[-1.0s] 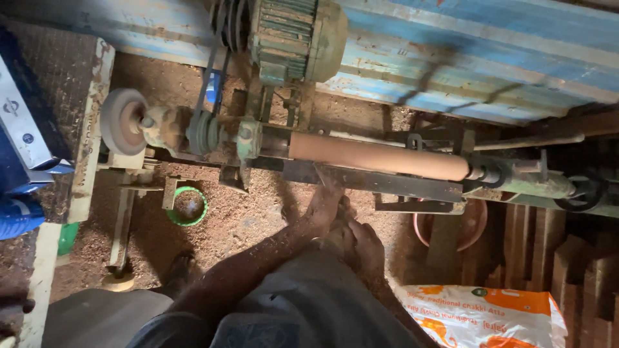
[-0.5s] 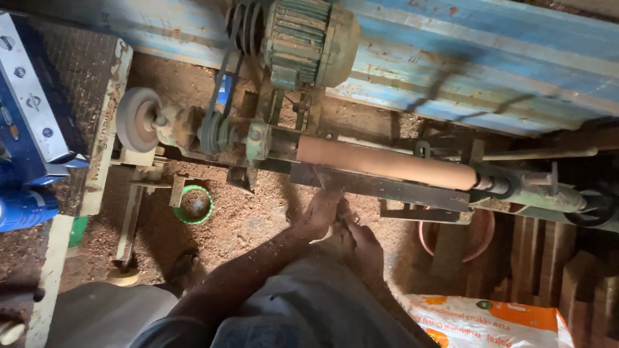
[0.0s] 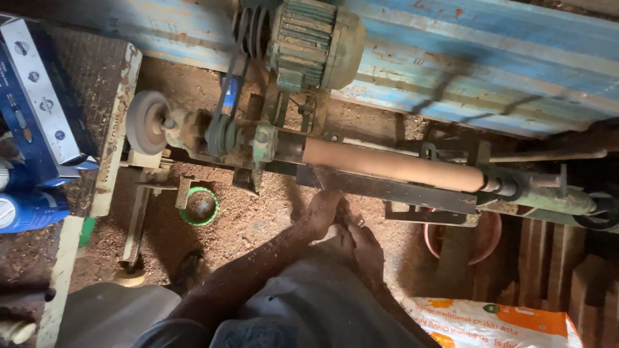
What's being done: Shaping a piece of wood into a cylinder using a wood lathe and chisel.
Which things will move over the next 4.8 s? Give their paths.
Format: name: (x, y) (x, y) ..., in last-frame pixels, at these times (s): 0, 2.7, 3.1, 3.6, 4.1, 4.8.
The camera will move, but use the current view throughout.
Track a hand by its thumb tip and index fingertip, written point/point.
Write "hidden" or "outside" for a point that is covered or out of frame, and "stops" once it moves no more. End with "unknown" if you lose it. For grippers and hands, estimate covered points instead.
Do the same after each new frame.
flat steel chisel: (328, 189) hidden (58, 256) stops
left hand: (341, 193)/(344, 203) (61, 213)/(53, 212) (236, 194)/(236, 192) (316, 196)/(316, 183) (304, 178)/(308, 177) (306, 174)/(315, 178)
right hand: (344, 230)/(347, 224) (393, 124)/(365, 119) (405, 243)/(396, 241) (464, 235)/(457, 220) (445, 199)/(437, 199) (454, 197)/(447, 203)

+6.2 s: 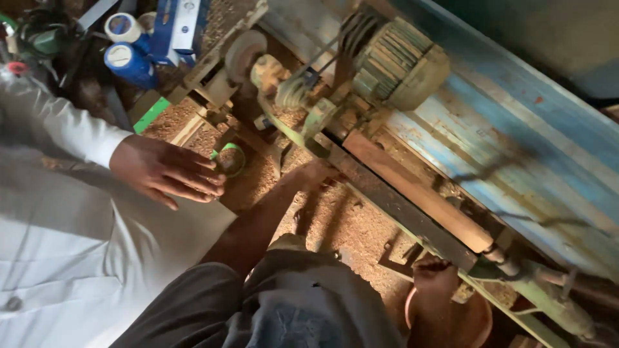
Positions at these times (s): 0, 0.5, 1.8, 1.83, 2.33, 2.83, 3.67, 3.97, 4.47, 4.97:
left hand: (341, 174)/(344, 182) (338, 169)/(343, 174) (321, 180)/(327, 171) (320, 179)/(326, 171) (284, 251)/(285, 242) (282, 205)/(279, 193) (216, 214)/(211, 204) (189, 85)/(179, 65) (185, 67)/(168, 41) (184, 77)/(172, 44)
right hand: (453, 258)/(448, 263) (454, 254)/(442, 254) (437, 252)/(431, 258) (438, 251)/(432, 257) (396, 234)/(393, 224) (289, 93)/(285, 90) (114, 5)/outside (131, 23)/(119, 17) (148, 7)/outside outside

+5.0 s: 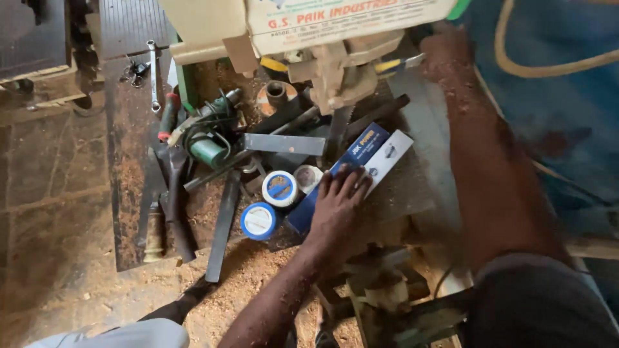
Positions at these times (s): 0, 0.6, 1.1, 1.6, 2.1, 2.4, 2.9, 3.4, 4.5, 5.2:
yellow-handled adjustable wrench: (397, 66) outside outside outside outside outside outside outside outside outside
left hand: (353, 206)/(369, 176) (393, 288)/(396, 306) outside outside outside outside outside outside outside outside
right hand: (423, 70)/(427, 56) outside outside outside outside outside outside outside outside outside

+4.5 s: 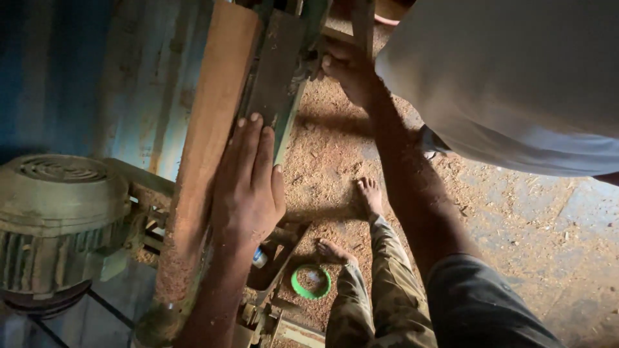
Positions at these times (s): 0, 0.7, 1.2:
yellow-handled adjustable wrench: (315, 62) (301, 100) (279, 164)
dark metal tool rest bar: (259, 121) (255, 117) (210, 188)
left hand: (276, 166)/(265, 128) (278, 162)/(263, 124) (247, 196)/(240, 163)
right hand: (321, 57)/(311, 62) (307, 79)/(292, 88) (280, 129)/(264, 121)

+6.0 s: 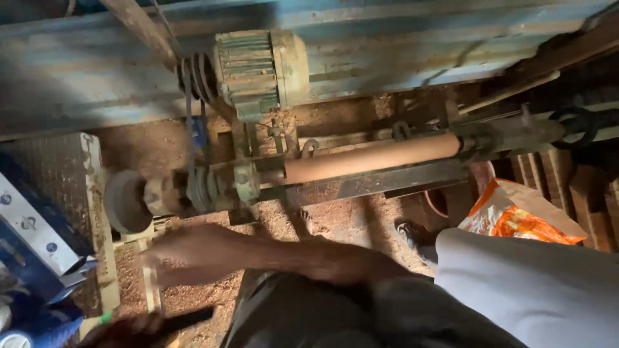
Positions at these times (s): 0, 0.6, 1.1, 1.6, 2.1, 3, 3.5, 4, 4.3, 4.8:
flat steel chisel: (179, 322) (345, 222) (438, 188) (447, 182) (449, 181) (436, 182) (428, 183) stops
left hand: (134, 311)/(141, 306) (350, 224)/(350, 208) (440, 179)/(441, 186) (448, 174)/(451, 180) (449, 172)/(454, 181) (438, 177)/(441, 185) (428, 177)/(431, 185) stops
right hand: (151, 278)/(141, 261) (365, 258)/(369, 238) (453, 214)/(455, 206) (472, 205)/(472, 194) (475, 203)/(474, 192) (467, 206)/(465, 194) (461, 207)/(458, 195) (454, 210)/(452, 197) stops

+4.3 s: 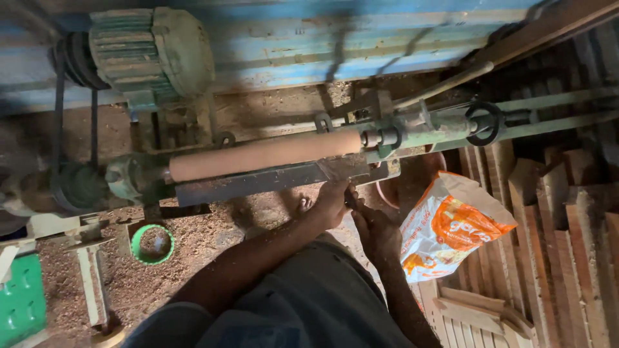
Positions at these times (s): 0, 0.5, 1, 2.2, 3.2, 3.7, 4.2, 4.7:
flat steel chisel: (339, 185) (334, 182) (321, 181) (305, 183) (289, 183) (278, 189) (268, 189) (261, 191)
left hand: (347, 179)/(349, 185) (346, 178)/(348, 184) (336, 178)/(337, 185) (320, 179)/(320, 188) (308, 181)/(312, 189) (296, 185)/(297, 193) (286, 183)/(287, 193) (280, 187)/(282, 197)
right hand: (355, 215)/(356, 202) (350, 216)/(350, 200) (338, 216)/(337, 202) (317, 219)/(317, 202) (297, 224)/(295, 203) (289, 228)/(292, 211) (279, 230)/(282, 215) (269, 231)/(270, 212)

